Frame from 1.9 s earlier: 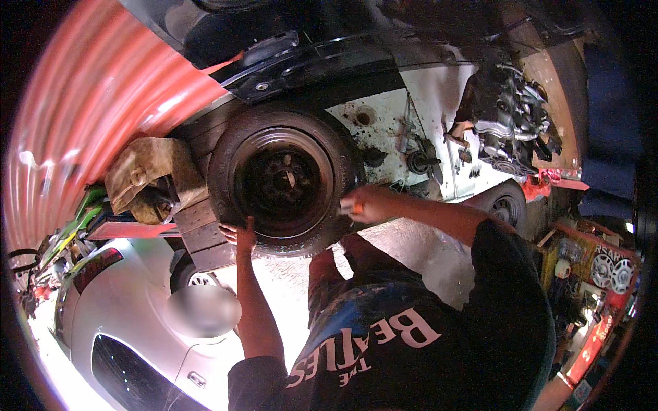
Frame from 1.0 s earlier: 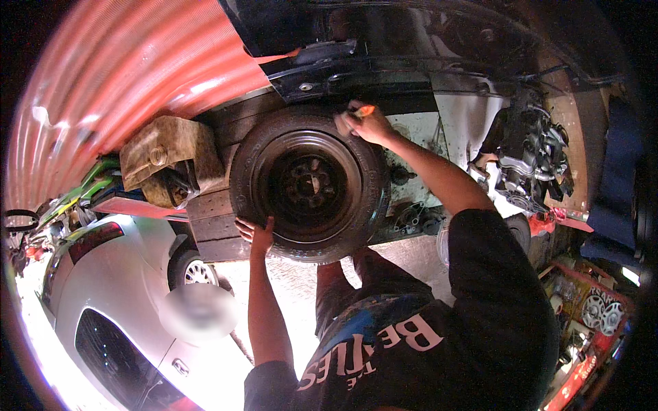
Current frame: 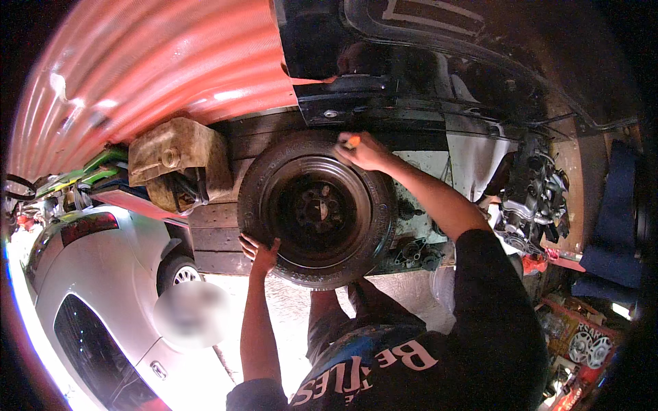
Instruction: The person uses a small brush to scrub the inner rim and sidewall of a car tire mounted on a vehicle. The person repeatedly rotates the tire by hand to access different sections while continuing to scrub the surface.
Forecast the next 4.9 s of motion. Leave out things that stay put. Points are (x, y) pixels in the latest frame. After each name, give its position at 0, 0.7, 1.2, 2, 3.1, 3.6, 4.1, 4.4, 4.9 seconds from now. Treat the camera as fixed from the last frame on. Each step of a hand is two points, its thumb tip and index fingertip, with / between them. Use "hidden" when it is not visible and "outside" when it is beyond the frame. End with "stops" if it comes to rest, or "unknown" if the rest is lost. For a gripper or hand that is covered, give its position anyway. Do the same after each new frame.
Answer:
small brush with orange handle: (347, 145) (312, 151) (357, 160) (359, 162) (280, 162) (364, 145) (304, 138) (348, 144) (322, 139)
left hand: (280, 240)/(240, 234) (279, 241)/(241, 235) (265, 221)/(236, 218) (269, 223)/(236, 218) (276, 232)/(239, 216) (265, 201)/(248, 179) (257, 197)/(250, 169) stops
right hand: (340, 152)/(345, 147) (310, 150)/(314, 145) (350, 157)/(359, 150) (355, 162)/(364, 151) (277, 162)/(284, 153) (354, 149)/(366, 139) (298, 139)/(298, 130) (345, 142)/(347, 135) (323, 144)/(325, 134)

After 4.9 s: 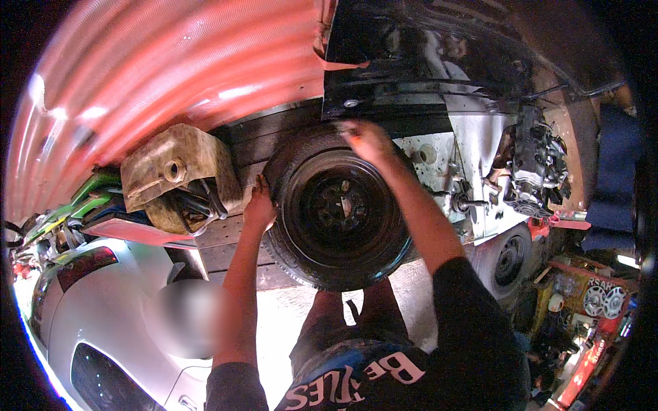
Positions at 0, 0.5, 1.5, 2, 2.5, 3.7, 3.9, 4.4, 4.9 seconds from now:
small brush with orange handle: (347, 130) (310, 136) (438, 205) (445, 164) (420, 236) (316, 278) (284, 228) (293, 248) (295, 242)
left hand: (281, 203)/(266, 172) (277, 202)/(264, 170) (273, 201)/(261, 170) (274, 195)/(262, 163) (272, 194)/(262, 163) (257, 179)/(266, 187) (258, 181)/(266, 191) (253, 181)/(258, 183) (248, 188)/(253, 189)
right hand: (349, 136)/(350, 125) (307, 138)/(307, 132) (431, 201)/(435, 199) (429, 167)/(436, 167) (409, 237)/(415, 226) (315, 278)/(313, 274) (286, 240)/(283, 234) (294, 257)/(294, 250) (289, 237)/(288, 228)

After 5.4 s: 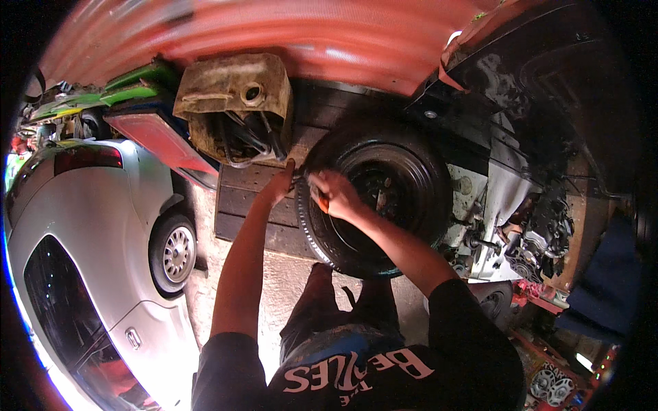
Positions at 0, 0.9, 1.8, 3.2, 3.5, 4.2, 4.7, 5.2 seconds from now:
small brush with orange handle: (318, 194) (387, 164) (394, 224) (379, 145) (445, 152) (445, 171) (448, 206) (408, 264)
left hand: (295, 158)/(304, 173) (294, 161)/(300, 171) (301, 167)/(302, 175) (315, 184)/(306, 166) (316, 181)/(308, 168) (309, 183)/(300, 165) (309, 189)/(303, 166) (316, 210)/(317, 188)
right hand: (322, 179)/(323, 174) (384, 160)/(386, 160) (385, 229)/(386, 221) (379, 142)/(385, 133) (439, 143)/(441, 148) (439, 174)/(445, 168) (442, 215)/(446, 204) (397, 264)/(401, 250)

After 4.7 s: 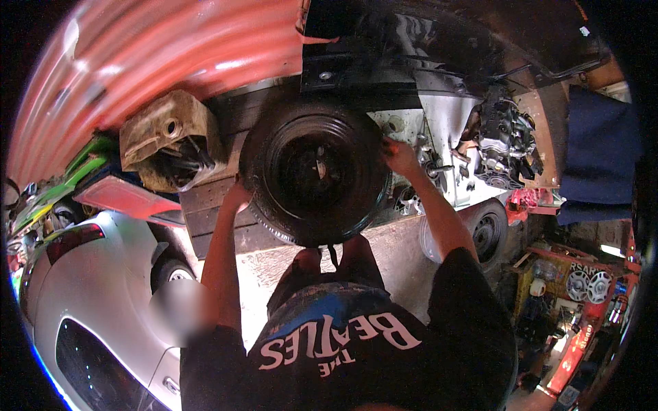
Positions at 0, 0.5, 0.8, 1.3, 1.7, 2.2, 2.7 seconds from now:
small brush with orange handle: (387, 151) (372, 218) (394, 191) (397, 201) (337, 246) (359, 241) (356, 235)
left hand: (260, 188)/(249, 171) (275, 205)/(270, 186) (280, 219)/(274, 200) (292, 223)/(280, 199) (289, 217)/(262, 197) (294, 217)/(266, 182) (294, 218)/(263, 181)
right hand: (384, 162)/(384, 151) (361, 222)/(361, 209) (391, 194)/(393, 182) (389, 201)/(391, 191) (334, 247)/(335, 240) (356, 233)/(356, 224) (357, 240)/(354, 224)

